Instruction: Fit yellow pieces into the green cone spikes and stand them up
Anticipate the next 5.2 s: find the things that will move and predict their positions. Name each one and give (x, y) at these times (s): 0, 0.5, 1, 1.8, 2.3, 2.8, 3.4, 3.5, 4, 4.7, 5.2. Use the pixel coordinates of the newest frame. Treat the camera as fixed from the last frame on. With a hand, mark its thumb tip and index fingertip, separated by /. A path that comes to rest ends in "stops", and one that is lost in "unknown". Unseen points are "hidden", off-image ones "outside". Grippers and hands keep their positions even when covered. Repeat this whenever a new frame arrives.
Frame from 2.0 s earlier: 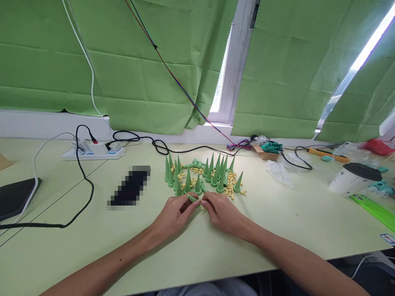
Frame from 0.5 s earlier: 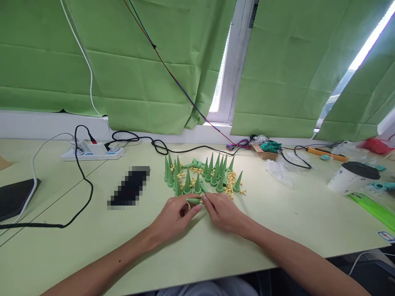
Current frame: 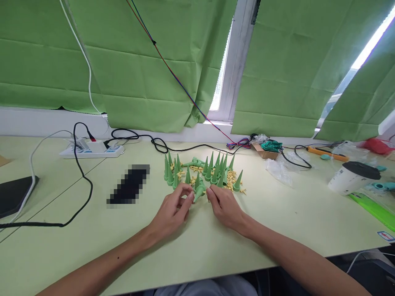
green cone spike: (199, 193) (199, 202) (199, 210) (197, 209) (199, 207) (198, 206) (195, 205) (196, 205) (197, 209) (197, 210) (201, 199)
left hand: (193, 195)/(194, 197) (197, 193)/(197, 214) (201, 198)/(196, 206) (196, 213)/(202, 203) (197, 216)/(196, 202) (199, 199)/(193, 220) (202, 210)/(203, 211) (202, 211)/(201, 212) (198, 214)/(205, 209) (197, 211)/(204, 205) (196, 202)/(191, 209)
right hand: (208, 190)/(214, 202) (206, 195)/(211, 207) (205, 197)/(211, 208) (204, 202)/(214, 212) (209, 199)/(217, 211) (207, 201)/(213, 212) (204, 205)/(212, 214) (204, 205)/(212, 214) (203, 204)/(213, 214) (205, 202)/(214, 213) (209, 195)/(214, 208)

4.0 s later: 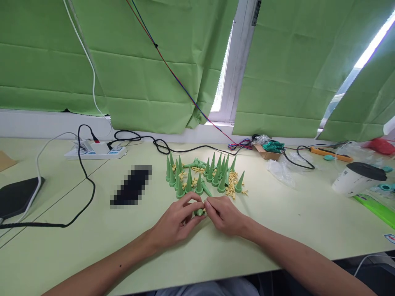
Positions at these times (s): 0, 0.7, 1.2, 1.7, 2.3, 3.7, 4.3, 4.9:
green cone spike: (199, 210) (199, 212) (202, 200) (203, 211) (200, 211) (199, 205) (199, 206) (201, 202)
left hand: (200, 216)/(207, 210) (199, 212)/(206, 206) (198, 203)/(193, 210) (201, 199)/(196, 215) (205, 209)/(201, 207) (203, 211)/(203, 202) (202, 209)/(204, 203) (197, 197)/(191, 216)
right hand: (205, 205)/(215, 215) (207, 203)/(216, 214) (211, 196)/(216, 209) (210, 200)/(212, 211) (208, 201)/(214, 211) (207, 203)/(212, 213) (207, 203)/(212, 213) (211, 200)/(213, 211)

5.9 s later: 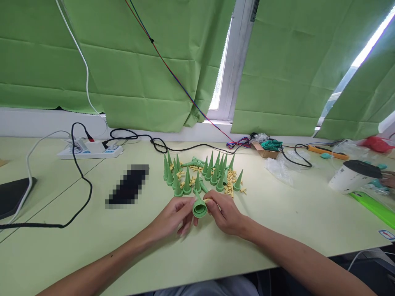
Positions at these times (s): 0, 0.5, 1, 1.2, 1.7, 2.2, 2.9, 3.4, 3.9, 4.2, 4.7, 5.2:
green cone spike: (199, 206) (199, 203) (197, 203) (197, 204) (197, 205) (197, 207) (197, 211) (195, 205) (200, 197) (198, 205) (199, 209) (199, 204)
left hand: (198, 199)/(197, 222) (202, 204)/(196, 212) (203, 210)/(204, 209) (203, 210)/(204, 210) (202, 213)/(201, 213) (201, 214)/(199, 217) (200, 214)/(206, 209) (198, 207)/(202, 200) (194, 195)/(189, 214) (195, 195)/(190, 217) (198, 200)/(194, 210) (201, 205)/(196, 198)

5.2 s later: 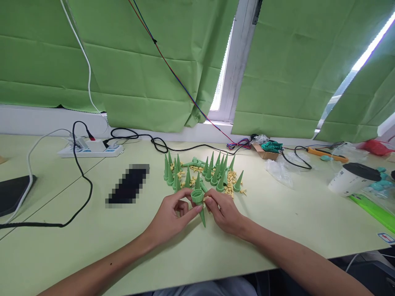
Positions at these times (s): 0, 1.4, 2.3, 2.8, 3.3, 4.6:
left hand: (201, 206)/(196, 199) (197, 194)/(191, 216) (202, 204)/(197, 213) (203, 212)/(203, 211) (203, 215)/(198, 219) (200, 211)/(197, 215)
right hand: (206, 198)/(208, 207) (208, 199)/(211, 211) (204, 203)/(208, 212) (202, 206)/(209, 215) (200, 206)/(207, 214) (201, 203)/(207, 212)

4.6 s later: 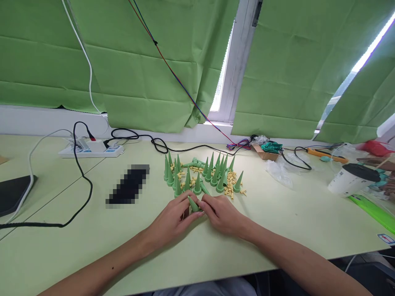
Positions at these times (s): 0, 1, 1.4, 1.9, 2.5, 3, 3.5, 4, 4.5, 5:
green cone spike: (194, 206) (194, 207) (196, 201) (198, 199) (198, 207) (200, 207) (198, 203) (197, 202) stops
left hand: (200, 211)/(197, 215) (199, 210)/(202, 210) (197, 207)/(201, 198) (196, 194)/(193, 211) (200, 197)/(194, 212) (203, 207)/(199, 199) (198, 208)/(199, 200) (201, 204)/(196, 203) (198, 196)/(198, 206) (196, 192)/(196, 207)
right hand: (201, 203)/(207, 213) (200, 205)/(207, 215) (202, 199)/(210, 211) (206, 197)/(210, 209) (205, 202)/(208, 210) (206, 200)/(212, 210) (206, 199)/(210, 213) (206, 199)/(207, 209) (202, 203)/(200, 207) (202, 205)/(204, 212)

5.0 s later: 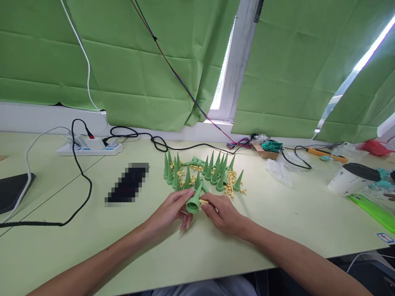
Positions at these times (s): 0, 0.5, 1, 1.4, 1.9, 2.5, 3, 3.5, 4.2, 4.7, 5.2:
small yellow piece: (203, 202) (204, 202) (202, 204) (200, 204) hidden hidden (199, 202) (199, 206) stops
left hand: (196, 191)/(195, 206) (199, 196)/(197, 207) (202, 203)/(195, 206) (200, 203)/(194, 205) (198, 205)/(197, 202) (199, 202)/(199, 202) (198, 194)/(198, 196) (199, 196)/(198, 201) (200, 197)/(197, 203) (196, 193)/(198, 203) (199, 198)/(196, 206)
right hand: (202, 204)/(204, 211) (203, 204)/(205, 211) (201, 205)/(206, 212) (201, 204)/(203, 211) (201, 203)/(208, 213) (200, 203)/(209, 213) (198, 207)/(206, 215) (196, 211)/(205, 218) (194, 213)/(204, 218) stops

